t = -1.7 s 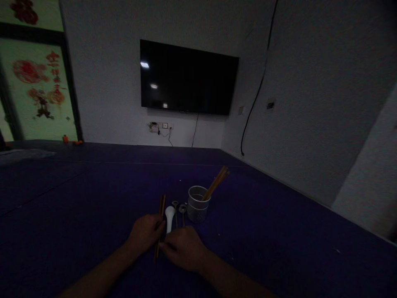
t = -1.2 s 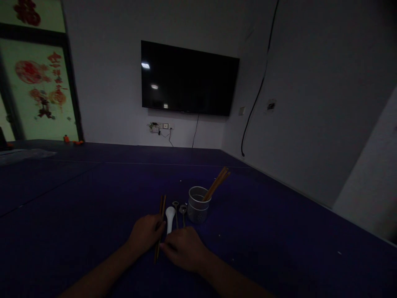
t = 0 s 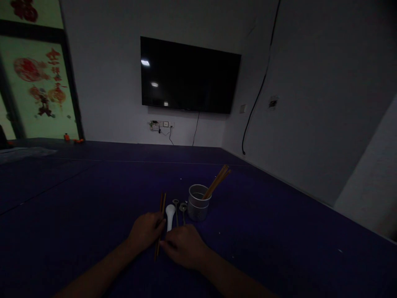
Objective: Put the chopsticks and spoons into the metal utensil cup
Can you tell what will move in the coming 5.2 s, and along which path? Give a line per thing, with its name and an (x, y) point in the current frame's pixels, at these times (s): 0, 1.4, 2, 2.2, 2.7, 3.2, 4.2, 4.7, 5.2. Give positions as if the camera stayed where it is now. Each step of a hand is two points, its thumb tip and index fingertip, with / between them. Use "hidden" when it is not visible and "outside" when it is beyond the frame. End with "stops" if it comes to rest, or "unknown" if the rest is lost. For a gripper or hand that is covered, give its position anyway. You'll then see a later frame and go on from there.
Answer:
bunch of wooden chopsticks: (161, 224) (161, 224) (161, 223) (160, 224) (157, 225) (156, 223) (202, 216) (217, 187) (213, 190)
left hand: (163, 220)/(160, 229) (165, 221)/(161, 228) (164, 221)/(161, 229) (162, 222)/(160, 229) (160, 222)/(155, 226) (157, 223)/(155, 227) (174, 226)/(173, 216) (168, 216)/(167, 222) (168, 218)/(167, 226)
right hand: (161, 246)/(168, 248) (161, 246)/(167, 248) (161, 246)/(168, 248) (162, 245)/(167, 247) (163, 244)/(168, 247) (162, 243)/(169, 247) (195, 214)/(185, 217) (211, 187)/(208, 193) (205, 190)/(209, 187)

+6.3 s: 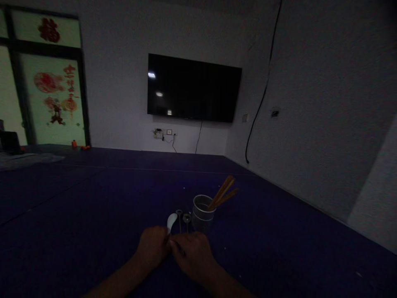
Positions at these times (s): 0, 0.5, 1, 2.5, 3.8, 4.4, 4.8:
white soup spoon: (170, 227) (180, 218) (185, 221) (210, 205) (203, 202) stops
left hand: (167, 239)/(164, 243) (171, 232)/(170, 240) (174, 243)/(177, 239) (176, 240)/(179, 243) (177, 242)/(178, 246) (176, 242)/(179, 244) (174, 238)/(173, 245)
right hand: (172, 242)/(171, 247) (179, 235)/(170, 224) (185, 234)/(178, 228) (208, 205)/(207, 208) (204, 206)/(204, 201) (190, 221)/(186, 214) (182, 233)/(183, 239)

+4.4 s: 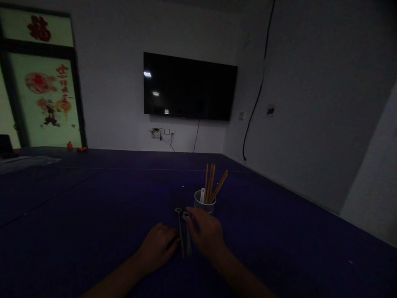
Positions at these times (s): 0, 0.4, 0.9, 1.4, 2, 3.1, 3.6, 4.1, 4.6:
small metal spoon: (181, 230) (181, 230) (180, 228) (182, 226) (171, 225) (216, 202) (215, 201) (213, 200) hidden
left hand: (176, 239)/(179, 241) (174, 236)/(173, 243) (174, 234)/(172, 243) (174, 235)/(173, 243) (168, 232)/(178, 226) (175, 235)/(183, 227) (177, 236)/(182, 236) (176, 236)/(180, 239) (175, 233)/(176, 239)
right hand: (190, 218)/(185, 211) (182, 231)/(183, 236) (180, 239)/(183, 241) (183, 240)/(185, 243) (177, 240)/(178, 244) (220, 201)/(212, 205) (214, 197)/(210, 205) (212, 198)/(210, 198) (184, 225)/(186, 229)

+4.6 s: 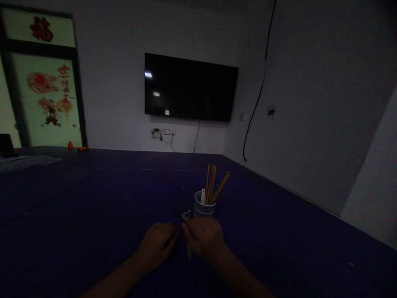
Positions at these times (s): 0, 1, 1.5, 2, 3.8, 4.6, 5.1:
bunch of wooden chopsticks: (215, 196) (215, 196) (215, 196) (215, 196) hidden hidden (241, 195)
bunch of wooden chopsticks: (210, 191) (210, 191) (210, 191) (210, 191) hidden hidden (236, 190)
white soup spoon: (203, 200) (203, 200) (203, 200) (203, 200) hidden hidden (229, 195)
larger metal spoon: (188, 233) (181, 225) (167, 228) (190, 214) hidden hidden hidden
metal utensil cup: (204, 209) (204, 209) (204, 209) (204, 209) hidden hidden (227, 205)
left hand: (175, 234)/(177, 240) (171, 233)/(182, 220) (167, 222)/(173, 215) (174, 234)/(179, 211) (176, 236)/(184, 220) (177, 237)/(184, 221) (175, 234)/(182, 220)
right hand: (185, 226)/(187, 230) (184, 237)/(185, 243) (178, 234)/(169, 228) (192, 227)/(184, 220) unknown

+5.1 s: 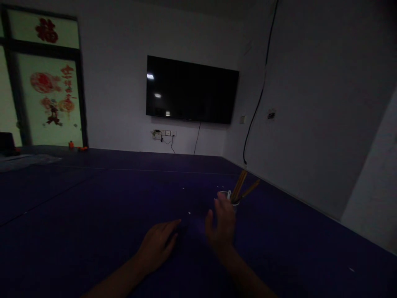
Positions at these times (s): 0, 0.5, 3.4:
bunch of wooden chopsticks: (241, 198) (241, 198) (179, 197)
bunch of wooden chopsticks: (236, 193) (236, 193) (174, 192)
white soup spoon: (229, 196) (229, 196) (166, 205)
metal utensil cup: (226, 207) (226, 207) (165, 213)
left hand: (174, 236)/(181, 222) (172, 243)/(176, 248) (170, 224)/(158, 200)
right hand: (206, 214)/(209, 202) (186, 242)/(177, 247) (174, 232)/(186, 205)

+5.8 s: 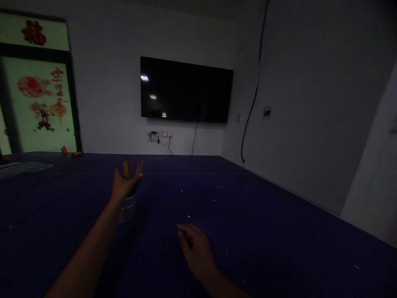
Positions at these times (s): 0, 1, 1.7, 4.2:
bunch of wooden chopsticks: (131, 187) (130, 188) hidden (75, 232)
bunch of wooden chopsticks: (128, 186) (129, 187) hidden (75, 231)
left hand: (141, 175)/(116, 170) (139, 179)/(134, 179) unknown
right hand: (180, 234)/(174, 229) (177, 238)/(171, 237) (179, 234)/(173, 235) (179, 235)/(173, 239)

